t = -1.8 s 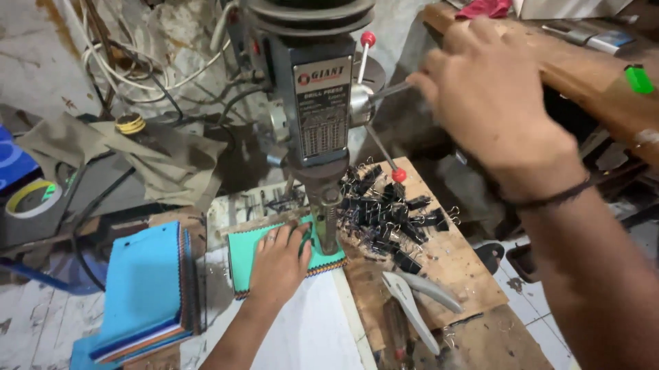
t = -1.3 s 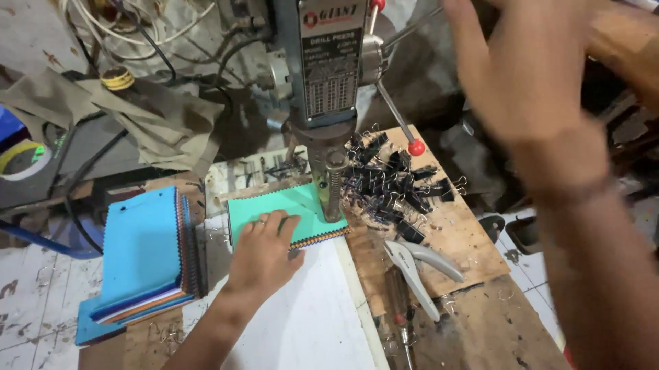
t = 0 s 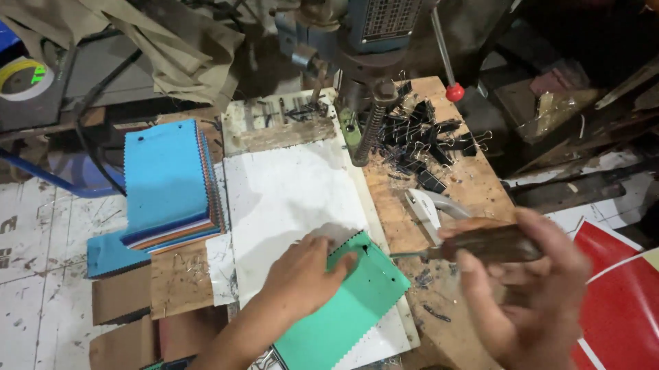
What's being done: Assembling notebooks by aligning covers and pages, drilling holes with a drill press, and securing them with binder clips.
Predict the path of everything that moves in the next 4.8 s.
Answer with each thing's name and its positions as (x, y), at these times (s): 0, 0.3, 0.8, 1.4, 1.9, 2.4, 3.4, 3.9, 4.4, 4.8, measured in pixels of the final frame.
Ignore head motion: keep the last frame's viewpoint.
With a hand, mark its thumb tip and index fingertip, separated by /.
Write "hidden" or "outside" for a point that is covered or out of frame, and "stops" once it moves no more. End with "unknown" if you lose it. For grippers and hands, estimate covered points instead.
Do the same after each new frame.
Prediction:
green and blue covered swatch booklet: (338, 306) (335, 302) (331, 304) (342, 305) (345, 305) (347, 307) (343, 279) (302, 266) (316, 274) (313, 273)
wooden-handled screwdriver: (468, 248) (417, 235) (399, 251) (476, 250) (449, 268) (422, 287) stops
black binder clip: (270, 359) (266, 346) (266, 343) hidden hidden hidden hidden hidden hidden (340, 349)
left hand: (353, 248)/(332, 231) (370, 260)/(336, 253) (368, 254)/(354, 256) (367, 256)/(351, 239) (368, 263)/(352, 243) (367, 260)/(346, 248) (331, 292)/(333, 256) (295, 329)/(292, 332) (310, 301)/(296, 253) (308, 298)/(291, 260)
right hand: (469, 260)/(528, 216) (416, 250)/(444, 213) (392, 270)/(408, 240) (489, 254)/(523, 219) (384, 251)/(377, 229) (374, 254)/(371, 258) (362, 231)/(349, 209) (345, 241)/(343, 216) (369, 240)/(369, 209) (328, 237)/(333, 199)

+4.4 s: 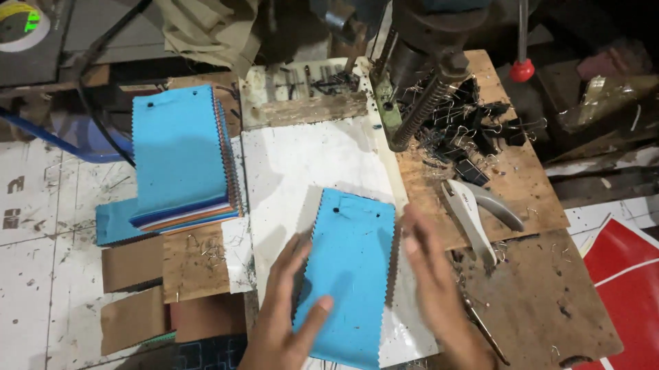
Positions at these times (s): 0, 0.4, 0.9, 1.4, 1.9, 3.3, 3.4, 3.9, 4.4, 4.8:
green and blue covered swatch booklet: (346, 275) (341, 271) (343, 272) (345, 274) (342, 271) (238, 195) (173, 143) (163, 133) (157, 136) (147, 133)
black binder clip: hidden (368, 358) (372, 365) outside hidden hidden hidden hidden hidden hidden
left hand: (339, 307)/(323, 249) (335, 301)/(314, 254) (404, 281)/(384, 222) (402, 283)/(381, 222) (309, 326)/(292, 296) (158, 255)/(177, 199) (101, 196)/(133, 160) (110, 152)/(132, 152) (64, 151)/(99, 140) (58, 155)/(112, 149)
right hand: (407, 241)/(407, 204) (359, 232)/(365, 189) (375, 351)/(364, 364) outside (409, 284)/(417, 260) (236, 226)/(281, 186) (143, 169)/(215, 137) (117, 145)/(179, 135) (166, 137)/(212, 114) (145, 162)/(187, 121)

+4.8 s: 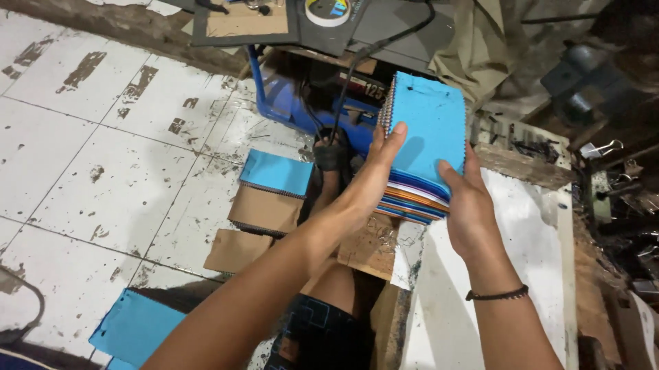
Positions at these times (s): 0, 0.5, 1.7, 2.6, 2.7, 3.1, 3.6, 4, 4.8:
brown-topped swatch bundle: (266, 209) (266, 209) (263, 207) (268, 209) (269, 210) (265, 211) (266, 206) (236, 217) (503, 328)
left hand: (412, 129)/(381, 130) (274, 217)/(286, 214) (281, 208)/(300, 214) (250, 201)/(245, 206) (238, 200)/(227, 203) (234, 207)/(232, 207) (259, 216)/(256, 206) (214, 210)/(226, 213) unknown
right hand: (442, 157)/(465, 137) (279, 196)/(278, 181) (284, 212)/(285, 207) (296, 215)/(306, 211) (296, 216)/(305, 212) (286, 213)/(292, 216) (284, 200)/(291, 206) (271, 204)/(281, 206) (530, 271)/(515, 254)

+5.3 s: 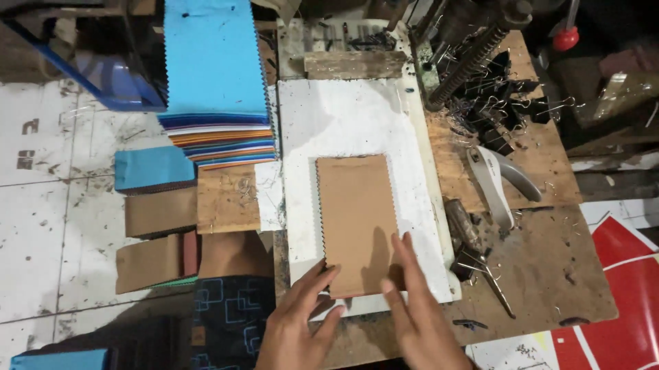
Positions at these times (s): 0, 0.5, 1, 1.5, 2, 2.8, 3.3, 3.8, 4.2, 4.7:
brown-topped swatch bundle: (358, 224) (357, 224) (357, 218) (358, 218) (359, 221) (362, 221) (361, 225) (360, 224) (362, 224) (372, 224)
left hand: (339, 307)/(335, 266) (337, 301)/(338, 279) (339, 294)/(339, 280) (334, 298)/(343, 293) (341, 303)/(340, 298) (342, 303)/(340, 298) (341, 322)/(338, 293) (337, 312)/(340, 293) (339, 307)/(340, 293) (306, 323)/(303, 305)
right hand: (385, 283)/(398, 234) (397, 295)/(395, 270) (408, 303)/(404, 279) (413, 295)/(410, 284) (412, 293)/(411, 281) (414, 294)/(413, 285) (412, 311)/(415, 284) (399, 306)/(400, 291) (400, 305)/(400, 289) (405, 278)/(402, 267)

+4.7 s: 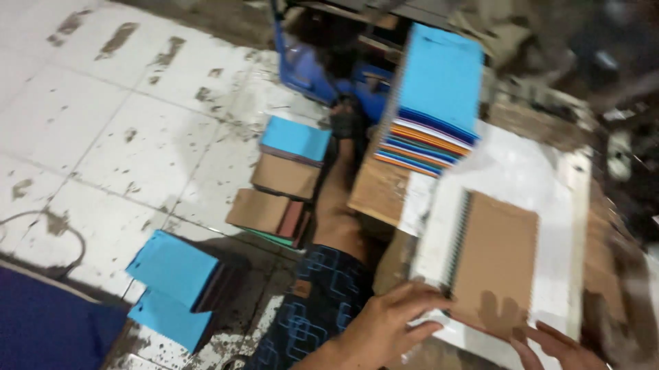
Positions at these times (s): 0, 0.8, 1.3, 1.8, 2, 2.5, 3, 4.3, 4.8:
blue-topped swatch bundle: (295, 140) (277, 134) (289, 144) (279, 139) (277, 137) (274, 144) (440, 268) (489, 263) (491, 265)
left hand: (434, 318)/(442, 300) (252, 168)/(247, 171) (269, 145)/(261, 146) (276, 142)/(264, 138) (282, 137)/(266, 132) (281, 166)/(270, 166) (424, 303)/(415, 276) (460, 279)/(442, 287) (461, 282)/(441, 289)
right hand: (513, 333)/(515, 321) (272, 142)/(272, 136) (273, 128)/(262, 123) (276, 126)/(269, 128) (282, 126)/(285, 132) (269, 124)/(264, 110) (468, 207)/(459, 192) (517, 212)/(531, 186) (523, 211)/(535, 190)

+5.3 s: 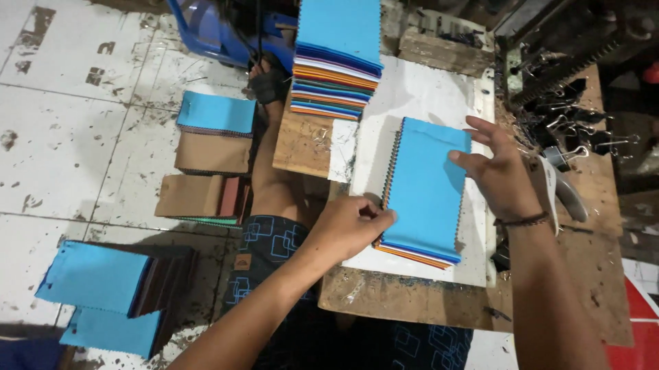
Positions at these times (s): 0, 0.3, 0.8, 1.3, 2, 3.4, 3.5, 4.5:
blue-topped swatch bundle: (425, 191) (431, 191) (443, 192) (447, 195) (446, 195) (440, 194) (440, 193) (439, 198)
left hand: (395, 218)/(384, 229) (401, 221)/(388, 222) (400, 235)/(385, 197) (422, 223)/(391, 179) (390, 224)/(385, 197) (391, 253)/(397, 245) (391, 252)/(396, 246) (389, 269)/(405, 252)
right hand: (454, 158)/(469, 125) (458, 155)/(482, 122) (474, 176)/(489, 148) (507, 215)/(495, 183) (486, 246)/(486, 217) (464, 271)/(462, 255) (463, 271)/(462, 256) (463, 283)/(466, 265)

